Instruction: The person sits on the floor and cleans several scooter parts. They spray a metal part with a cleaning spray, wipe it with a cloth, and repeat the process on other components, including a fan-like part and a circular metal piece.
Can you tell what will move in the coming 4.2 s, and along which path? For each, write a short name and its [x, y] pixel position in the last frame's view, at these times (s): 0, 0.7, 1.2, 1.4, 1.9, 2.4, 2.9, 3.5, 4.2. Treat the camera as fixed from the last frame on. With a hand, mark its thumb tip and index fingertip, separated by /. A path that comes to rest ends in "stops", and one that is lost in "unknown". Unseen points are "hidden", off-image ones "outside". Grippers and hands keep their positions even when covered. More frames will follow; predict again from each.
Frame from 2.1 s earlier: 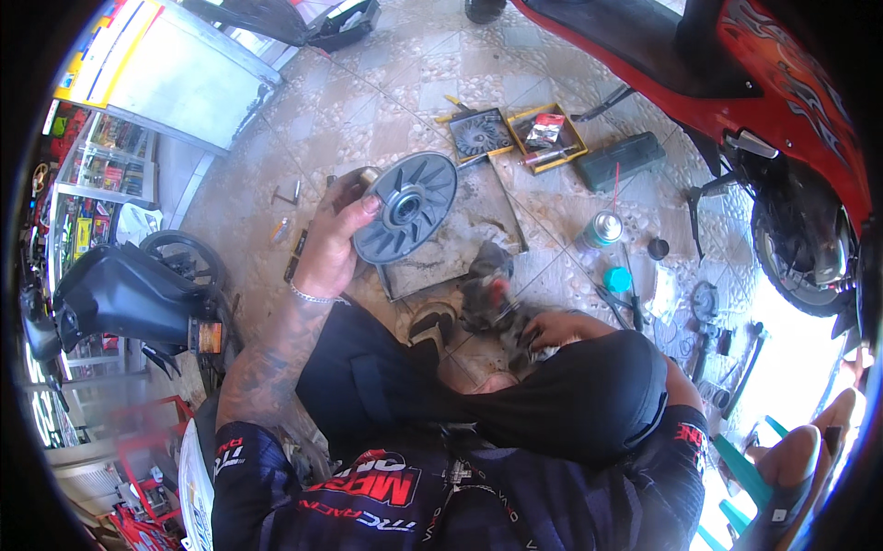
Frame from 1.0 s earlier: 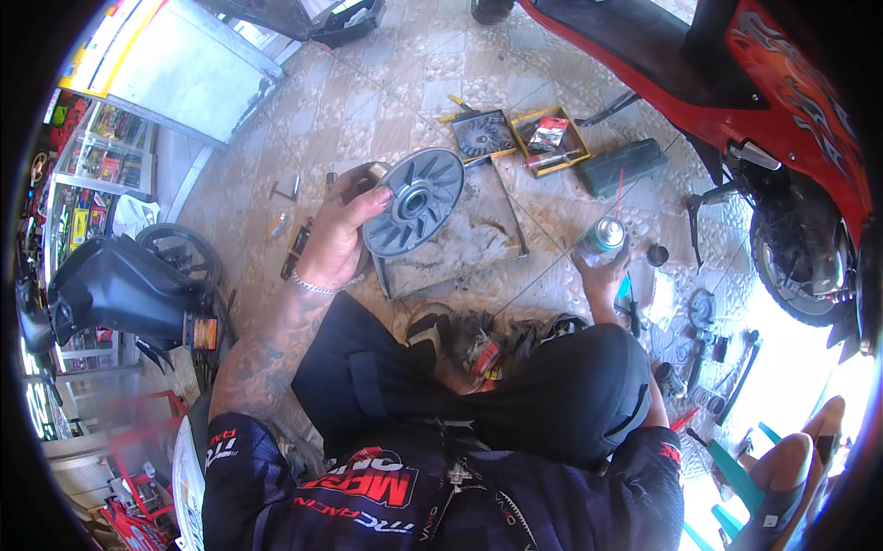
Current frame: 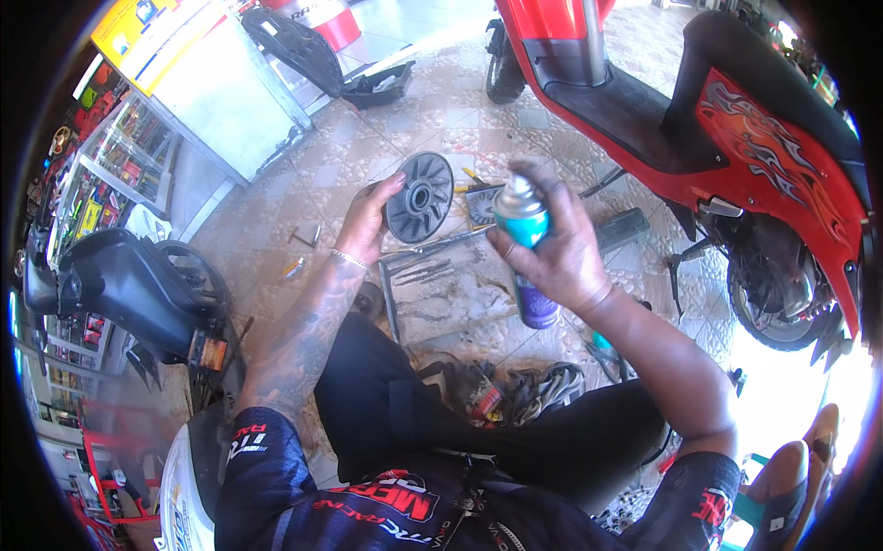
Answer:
teal and purple spray can: [527, 248] [502, 267] [496, 255] [503, 248] [506, 244] [503, 250] [499, 264] [502, 261] [509, 275]
left hand: [396, 174]/[410, 179] [398, 177]/[415, 181] [402, 181]/[419, 184] [402, 180]/[418, 184] [404, 182]/[420, 185] [405, 185]/[418, 187] [405, 182]/[420, 188] stops
right hand: [499, 235]/[521, 163] [485, 258]/[502, 200] [476, 268]/[488, 207] [478, 264]/[491, 202] [480, 258]/[497, 198] [479, 277]/[481, 215] [480, 299]/[478, 242] [477, 288]/[472, 224] [494, 311]/[486, 258]

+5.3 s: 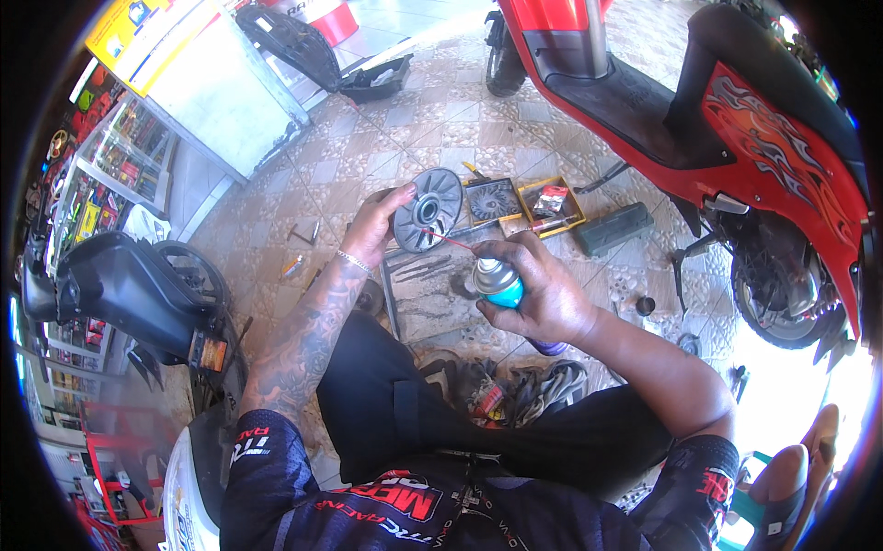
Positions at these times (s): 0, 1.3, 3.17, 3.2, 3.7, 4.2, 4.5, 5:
teal and purple spray can: [510, 295] [529, 280] [529, 274] [529, 274] [526, 270] [518, 273] [518, 274] [512, 290]
right hand: [488, 310]/[485, 249] [505, 281]/[510, 225] [501, 272]/[514, 208] [501, 272]/[514, 208] [497, 268]/[510, 205] [494, 279]/[495, 218] [493, 281]/[492, 218] [490, 308]/[484, 247]

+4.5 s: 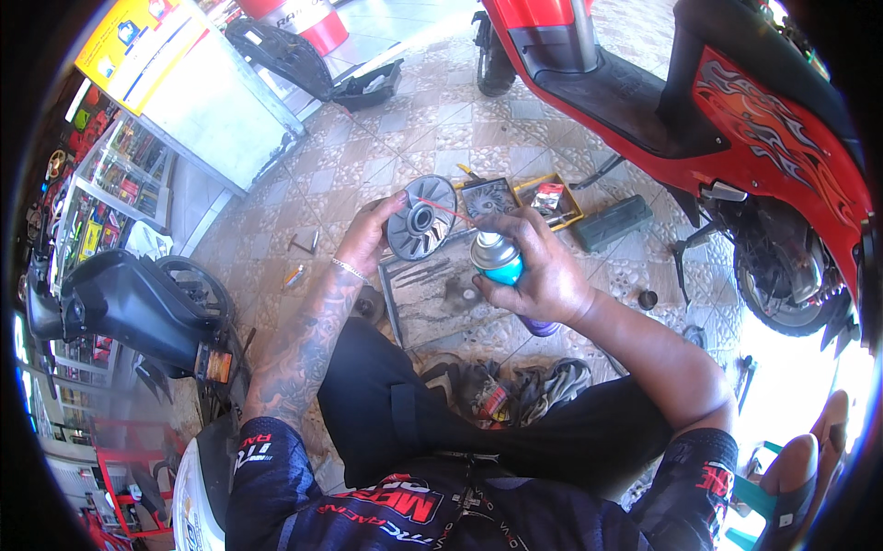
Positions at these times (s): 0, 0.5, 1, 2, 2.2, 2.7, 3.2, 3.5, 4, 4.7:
teal and purple spray can: [508, 275] [504, 291] [503, 295] [498, 303] [498, 306] [509, 300] [522, 283] [528, 272] [530, 274] [522, 269]
right hand: [483, 284]/[478, 221] [483, 310]/[472, 250] [484, 313]/[470, 254] [486, 321]/[463, 264] [485, 325]/[459, 269] [490, 311]/[475, 259] [496, 279]/[493, 222] [502, 262]/[509, 205] [504, 265]/[511, 209] [495, 269]/[504, 206]

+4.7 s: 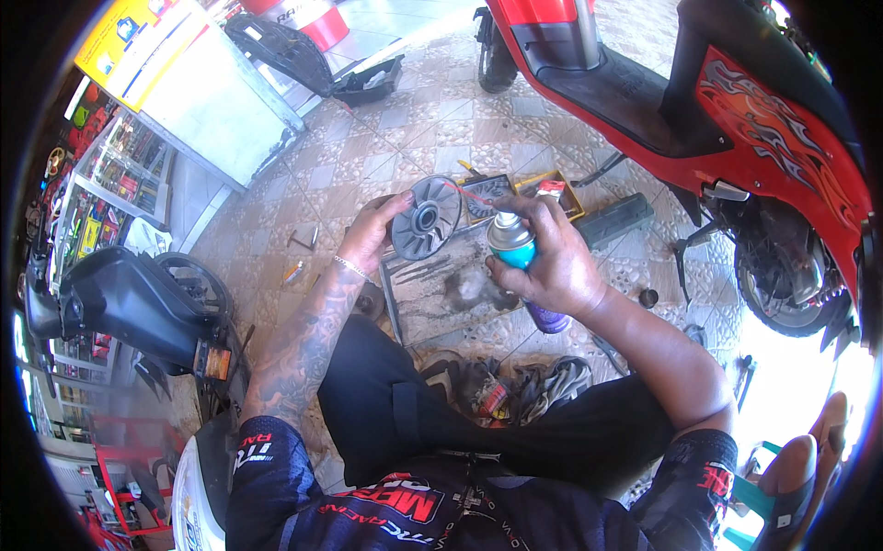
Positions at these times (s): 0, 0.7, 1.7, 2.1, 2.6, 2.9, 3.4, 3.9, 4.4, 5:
teal and purple spray can: [526, 267] [504, 288] [504, 291] [503, 296] [516, 280] [516, 282] [528, 273] [514, 291] [524, 269] [527, 265]
right hand: [498, 266]/[508, 203] [483, 304]/[472, 247] [490, 306]/[471, 251] [494, 314]/[468, 263] [496, 292]/[486, 232] [496, 297]/[484, 239] [502, 271]/[497, 215] [490, 303]/[480, 245] [501, 271]/[499, 211] [503, 263]/[508, 202]

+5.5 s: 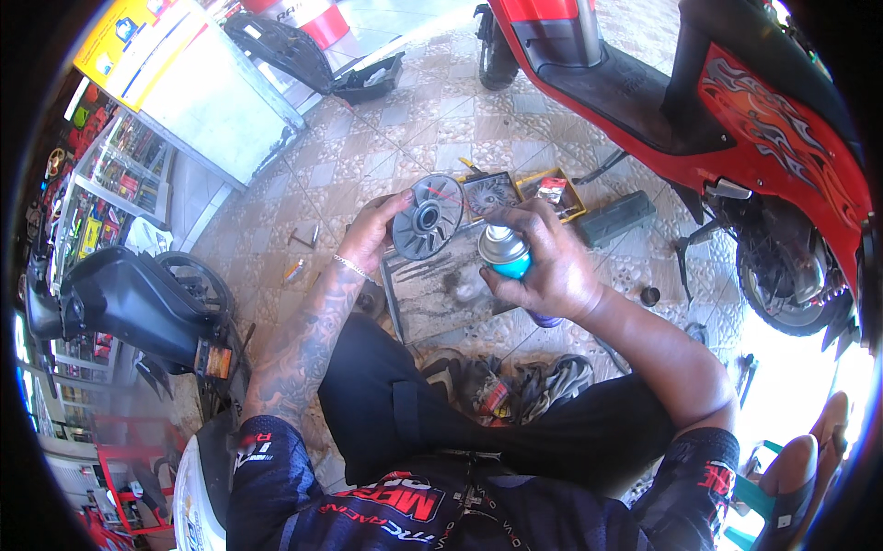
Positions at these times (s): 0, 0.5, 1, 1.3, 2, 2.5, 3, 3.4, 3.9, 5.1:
finned metal pulley with shaft: [428, 216] [428, 216] [427, 217] [425, 217] [422, 216] [410, 213] [352, 186] [353, 229] [357, 216] [378, 224]
teal and purple spray can: [516, 269] [509, 281] [510, 293] [548, 266] [576, 281] stops
left hand: [405, 195]/[421, 197] [406, 193]/[420, 197] [407, 193]/[419, 199] [410, 195]/[413, 200] [421, 214]/[400, 195] [418, 215]/[393, 191] [375, 203]/[331, 161] [372, 239]/[338, 212] [373, 226]/[342, 215] [376, 233]/[354, 213]
right hand: [493, 275]/[491, 215] [492, 293]/[477, 237] [498, 308]/[473, 257] [528, 262]/[527, 211] [564, 289]/[590, 252] [598, 268]/[612, 232] [608, 281]/[604, 226] [567, 355]/[563, 323] [589, 344]/[595, 320] [637, 347]/[648, 340]

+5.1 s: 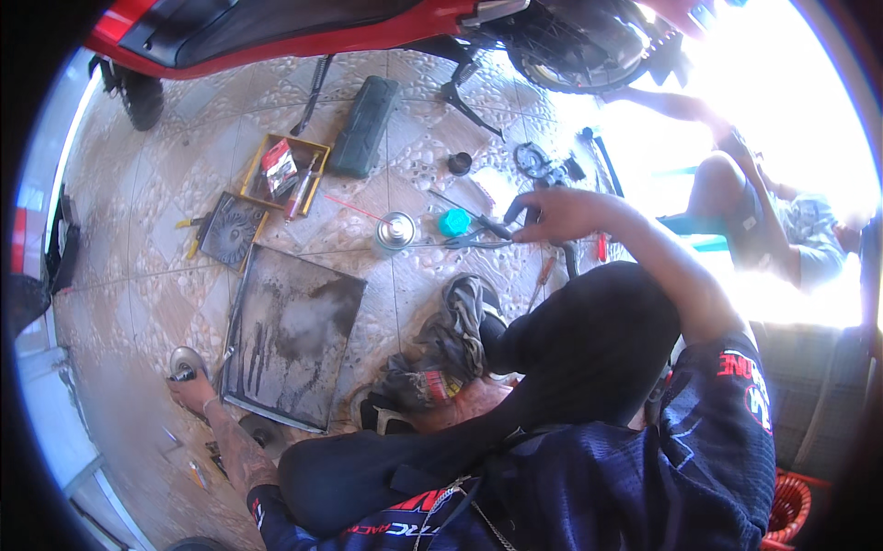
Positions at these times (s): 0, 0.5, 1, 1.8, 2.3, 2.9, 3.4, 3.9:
teal and purple spray can: [395, 234] [395, 234] [395, 234] [395, 234] [395, 234] [395, 234] [308, 192] [429, 509]
round grey metal ramp plate: [531, 160] [531, 160] [531, 160] [540, 159] [324, 397] [194, 392] [198, 380] [183, 411]
left hand: [193, 370]/[164, 379] [201, 370]/[166, 386] [178, 430]/[151, 440] [175, 412]/[138, 409] [221, 497]/[242, 293] [136, 393]/[180, 332] [134, 388]/[178, 316] [126, 416]/[167, 356]
right hand: [517, 241]/[513, 219] [559, 274]/[565, 262] [441, 296]/[433, 279] [534, 151]/[529, 151] [291, 442]/[271, 367] [406, 230]/[402, 181] [290, 167]/[331, 54] [381, 441]/[271, 358]

